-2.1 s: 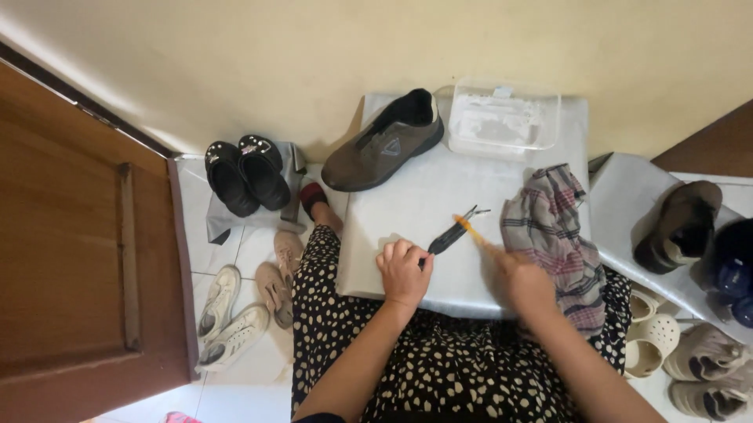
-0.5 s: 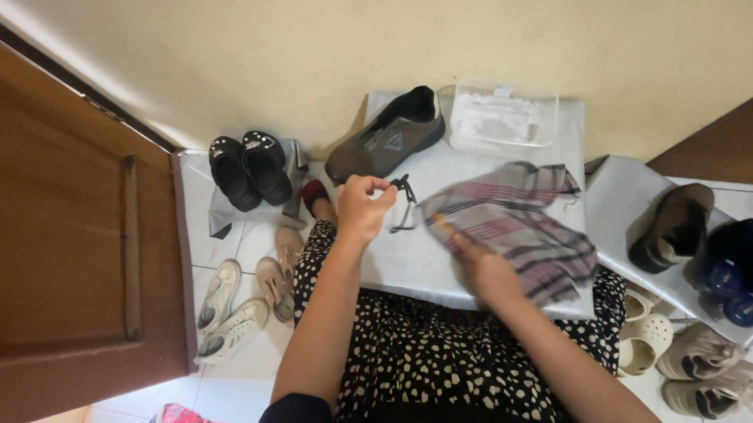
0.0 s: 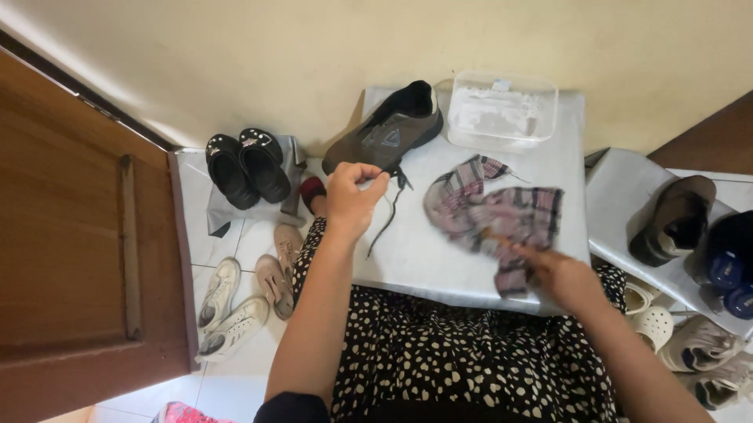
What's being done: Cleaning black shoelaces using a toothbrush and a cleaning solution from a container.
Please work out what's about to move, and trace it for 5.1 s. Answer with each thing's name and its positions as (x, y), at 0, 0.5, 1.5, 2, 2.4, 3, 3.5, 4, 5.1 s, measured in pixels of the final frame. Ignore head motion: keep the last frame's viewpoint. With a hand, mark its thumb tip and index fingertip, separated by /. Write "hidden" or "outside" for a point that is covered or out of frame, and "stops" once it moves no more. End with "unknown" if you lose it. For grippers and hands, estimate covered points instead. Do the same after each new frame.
black shoelace: (397, 190) (455, 177) (450, 242) (449, 239) (450, 241) (454, 241) (453, 240) (453, 242) (434, 238)
orange toothbrush: (504, 241) (542, 216) (467, 254) (488, 226) (497, 226) (456, 261) (484, 236) (489, 242) (456, 249)
grey and pink plaid cloth: (497, 219) (541, 201) stops
left hand: (387, 179)/(380, 178) (453, 179)/(442, 178) (427, 266)/(422, 264) (426, 263)/(422, 262) (425, 262)/(421, 261) (426, 264)/(423, 263) (427, 263)/(423, 263) (428, 265)/(423, 264) (411, 256)/(407, 247)
right hand: (536, 269)/(516, 251) (556, 250)/(549, 229) (489, 283)/(481, 267) (505, 271)/(501, 255) (515, 266)/(504, 245) (486, 283)/(472, 265) (504, 277)/(494, 257) (506, 283)/(503, 269) (485, 285)/(468, 261)

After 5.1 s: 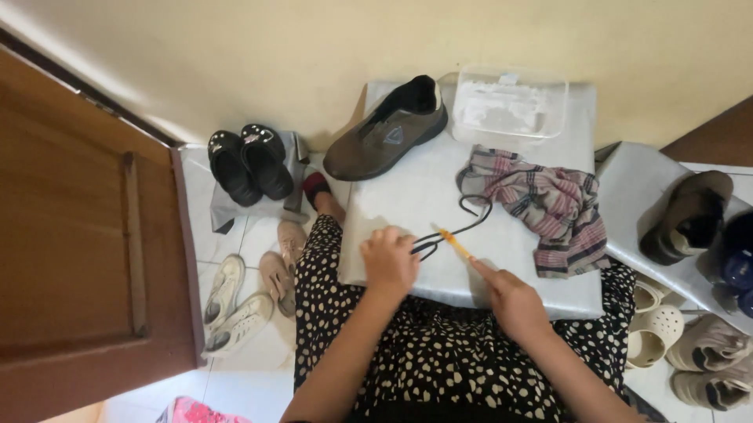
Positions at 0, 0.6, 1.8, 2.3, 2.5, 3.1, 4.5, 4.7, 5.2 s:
black shoelace: (438, 237) (443, 243) (450, 236) (455, 213) (491, 189) (438, 234) (461, 215) stops
orange toothbrush: (460, 249) (469, 257) (518, 214) (537, 202) (538, 202) (534, 200) (436, 264) (486, 226) (430, 265)
left hand: (415, 255)/(410, 247) (430, 254)/(429, 254) (435, 247)/(432, 244) (507, 133)/(501, 131) (579, 62)/(569, 57) (409, 269)/(401, 244) (412, 262)/(406, 264) stops
right hand: (490, 285)/(473, 261) (503, 291)/(484, 265) (535, 241)/(527, 224) (548, 222)/(541, 204) (550, 225)/(542, 206) (540, 227)/(535, 206) (465, 285)/(455, 269) (496, 264)/(494, 256) (466, 285)/(455, 270)

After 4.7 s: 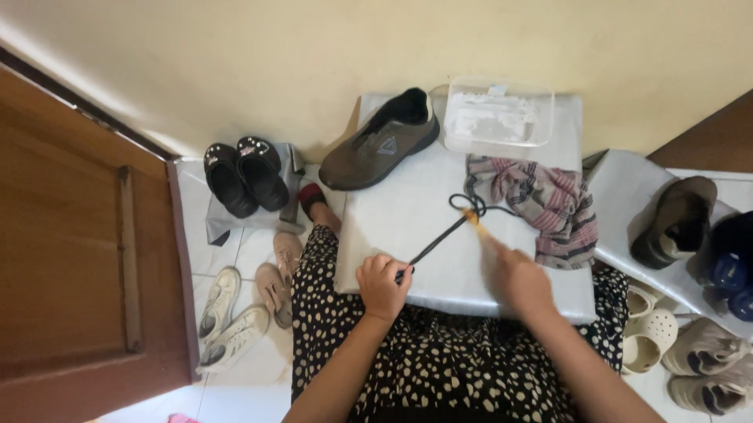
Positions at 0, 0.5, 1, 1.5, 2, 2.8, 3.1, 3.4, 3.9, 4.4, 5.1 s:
black shoelace: (456, 223) (461, 220) (459, 225) (460, 227) (464, 221) (450, 237) (455, 238) stops
orange toothbrush: (482, 231) (427, 271) (468, 245) (480, 235) (444, 262) (466, 246) (441, 268) (490, 233) (450, 261) (443, 272) (515, 221)
left hand: (409, 268)/(404, 271) (411, 267)/(407, 270) (411, 268)/(407, 271) (411, 270)/(406, 272) (411, 268)/(406, 270) (393, 281)/(386, 283) (417, 271)/(412, 272) (413, 273)/(408, 273) (412, 274)/(407, 273) stops
right hand: (493, 269)/(491, 261) (464, 291)/(453, 275) (486, 278)/(486, 271) (492, 272)/(484, 254) (477, 291)/(462, 276) (488, 281)/(486, 264) (474, 294)/(474, 280) (499, 275)/(498, 264) (476, 295)/(472, 284) (476, 293)/(464, 277) (527, 250)/(529, 225)

